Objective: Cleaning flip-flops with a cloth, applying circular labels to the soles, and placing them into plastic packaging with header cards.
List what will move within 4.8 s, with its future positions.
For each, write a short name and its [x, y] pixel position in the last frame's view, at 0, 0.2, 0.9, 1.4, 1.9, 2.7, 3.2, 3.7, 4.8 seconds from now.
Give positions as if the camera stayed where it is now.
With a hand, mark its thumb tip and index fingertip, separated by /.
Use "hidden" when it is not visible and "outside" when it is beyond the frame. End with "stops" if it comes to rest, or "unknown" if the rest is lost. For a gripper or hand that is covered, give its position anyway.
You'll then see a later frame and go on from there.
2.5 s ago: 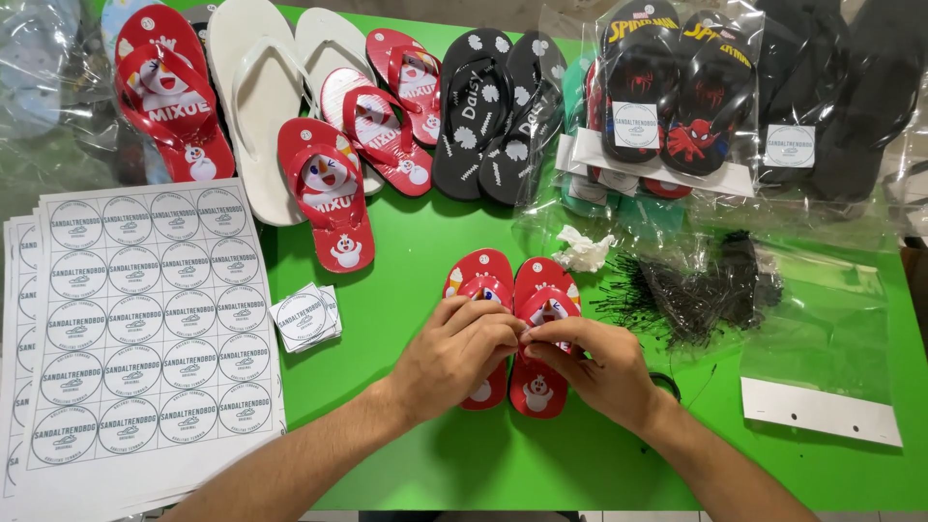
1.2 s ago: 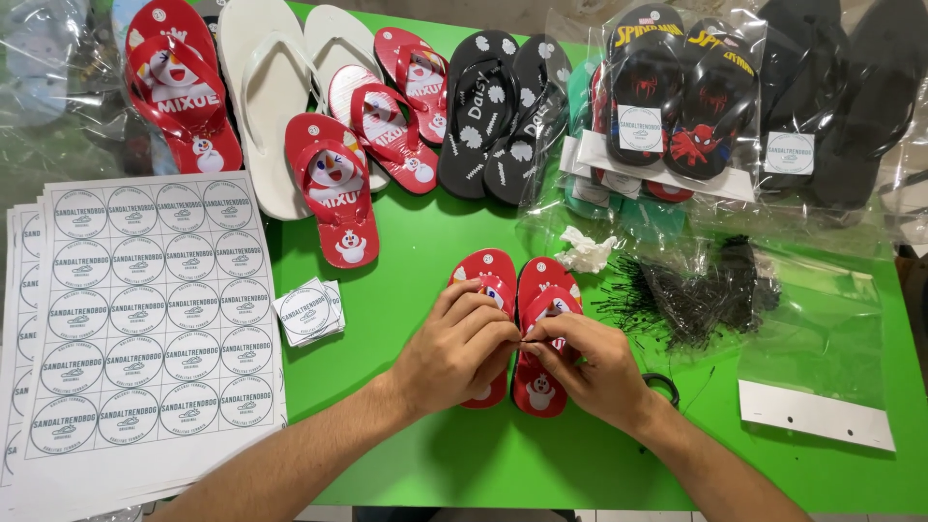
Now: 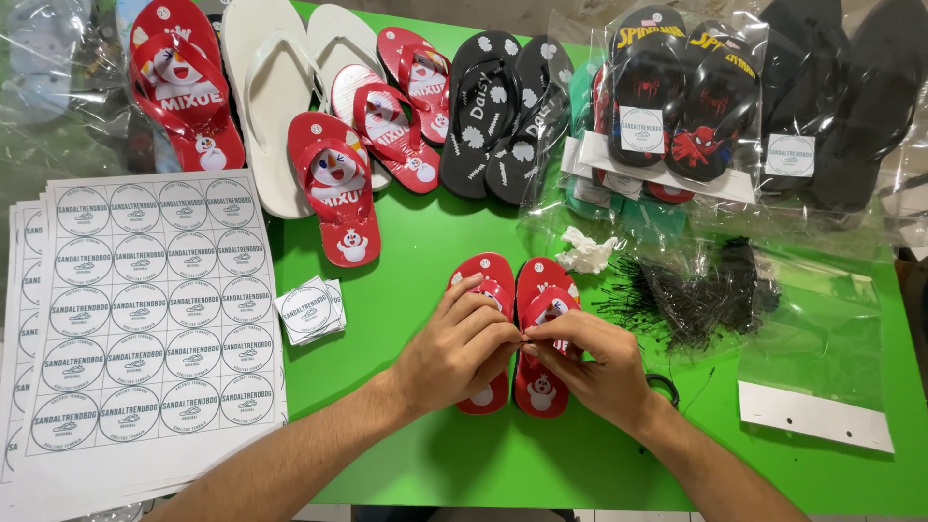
pair of small red Mixue flip-flops: [515, 331] [515, 331] [515, 330] [516, 331] [521, 338] [525, 344] [518, 347] [512, 351] [522, 343]
clear plastic bag with white header: [812, 349] [812, 349] [812, 349] [812, 349] [812, 349] [822, 348] [861, 374] [594, 277] [505, 223]
left hand: [515, 335]/[517, 337] [517, 336]/[516, 336] [520, 340]/[517, 340] [512, 341]/[513, 339] [514, 345]/[511, 339] [515, 346]/[509, 342] [509, 352]/[506, 345] [515, 374]/[521, 320] [463, 306]/[434, 279]
right hand: [530, 338]/[524, 336] [529, 339]/[525, 339] [528, 342]/[521, 344] [530, 343]/[525, 340] [650, 304]/[640, 303] [775, 424]/[768, 391] outside [597, 349]/[604, 352] [576, 291]/[585, 267]

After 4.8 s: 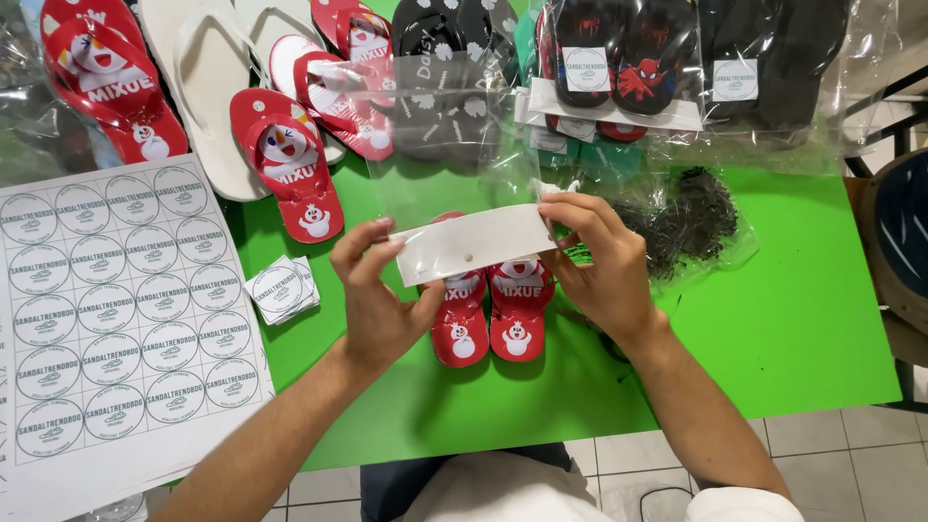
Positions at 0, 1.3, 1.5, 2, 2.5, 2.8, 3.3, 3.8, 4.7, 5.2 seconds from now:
pair of small red Mixue flip-flops: [489, 290] [483, 283] [483, 281] [493, 290] [509, 363] [507, 316] [496, 286] [500, 275] [495, 255] [471, 278]
clear plastic bag with white header: [457, 174] [453, 129] [452, 125] [457, 128] [449, 129] [446, 130] [442, 138] [439, 143] [442, 162] [438, 227]
left hand: [430, 264]/[393, 237] [392, 219]/[401, 203] [394, 218]/[399, 207] [401, 222]/[407, 217] [416, 233]/[428, 220] [433, 254]/[446, 227] [439, 264]/[455, 233] [459, 275]/[466, 259] [413, 291]/[370, 261] [400, 298]/[465, 293]
right hand: [535, 233]/[540, 207] [492, 301]/[486, 284] [473, 322]/[474, 285] [476, 330]/[476, 268] [540, 415]/[498, 356] [512, 352]/[493, 293] [491, 326]/[481, 273] [490, 316]/[483, 264] [496, 299]/[491, 255] [478, 330]/[473, 306]

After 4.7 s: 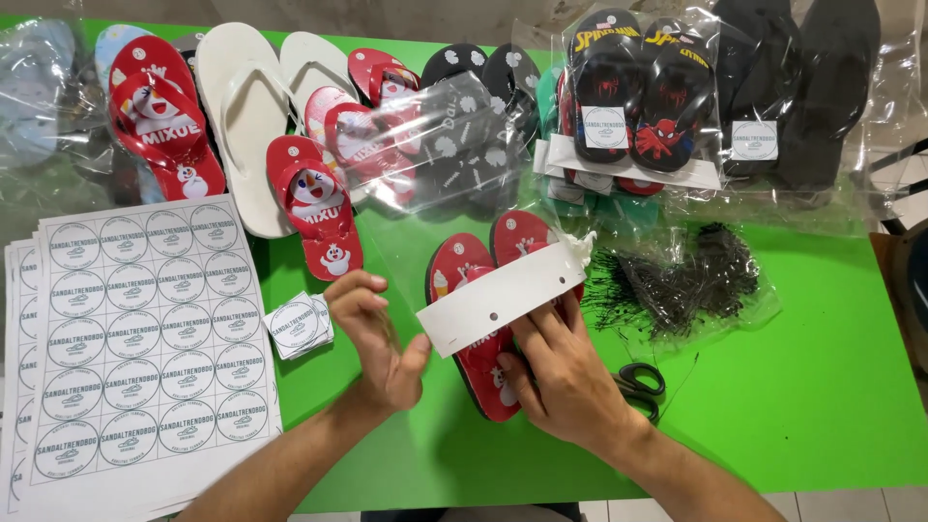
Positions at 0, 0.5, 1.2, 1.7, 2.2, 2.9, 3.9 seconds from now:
pair of small red Mixue flip-flops: [505, 309] [481, 327] [504, 302] [511, 297] [509, 298] [493, 305] [439, 264]
clear plastic bag with white header: [457, 218] [451, 275] [509, 314] [514, 335] [522, 347] [514, 354] [476, 306]
left hand: [422, 339]/[382, 308] [410, 343]/[474, 338] [492, 440]/[505, 407] [489, 488]/[503, 462] [391, 308]/[507, 327] [372, 276]/[482, 282] [394, 267]/[368, 211]
right hand: [503, 353]/[501, 309] [484, 383]/[481, 357] [498, 347]/[503, 283] [490, 343]/[508, 271] [493, 361]/[510, 282] [473, 365]/[486, 288] [486, 412]/[452, 368]

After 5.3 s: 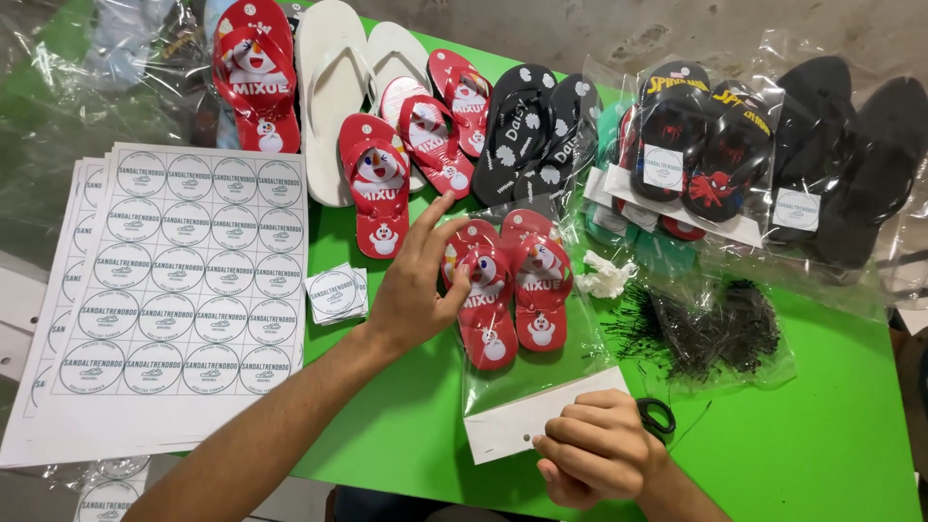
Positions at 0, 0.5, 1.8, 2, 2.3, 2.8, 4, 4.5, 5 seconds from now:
square label with round logo: hidden hidden [419, 316] [511, 379] [543, 346] [601, 327] [498, 369] [491, 345] [481, 340]
left hand: [461, 266]/[466, 220] [394, 260]/[384, 268] [416, 315]/[414, 310] [508, 384]/[506, 377] [532, 376]/[522, 336] [526, 441]/[521, 411] [530, 453]/[495, 452] [526, 460]/[491, 460] [524, 452]/[488, 461]
right hand: [542, 463]/[538, 446] [489, 436]/[523, 444] [507, 405]/[511, 404] [516, 400]/[526, 381] [550, 355]/[568, 350] [601, 340]/[625, 317] [499, 405]/[486, 364] [503, 380]/[477, 334] [510, 396]/[489, 336]

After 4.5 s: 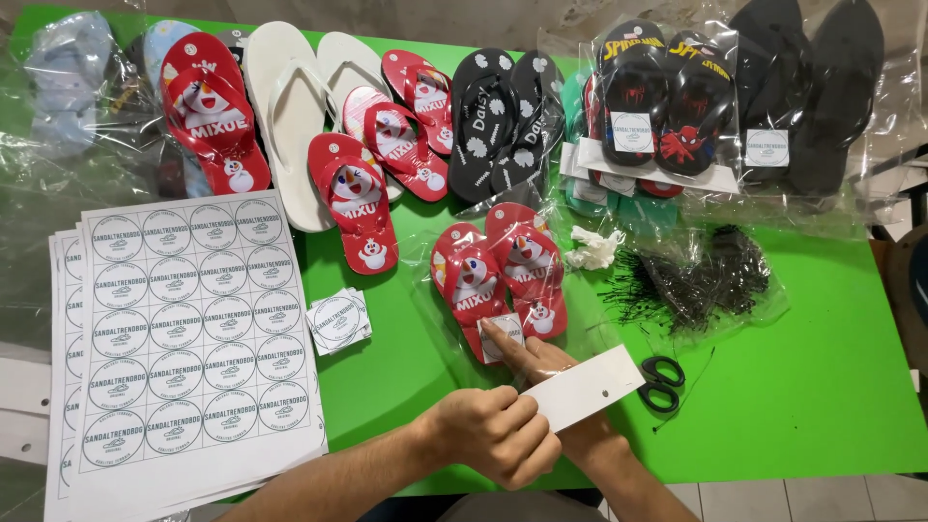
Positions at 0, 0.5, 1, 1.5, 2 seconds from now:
clear plastic bag with white header: [522, 312] [523, 314] [528, 321] [528, 334] [528, 334]
left hand: [554, 440]/[521, 446] [550, 433]/[518, 447] [531, 441]/[503, 425] [509, 332]/[479, 349] [458, 324]/[434, 363]
right hand: [518, 366]/[485, 328] [527, 380]/[497, 327] [565, 512]/[527, 477] [604, 338]/[600, 317] [592, 327]/[583, 305]

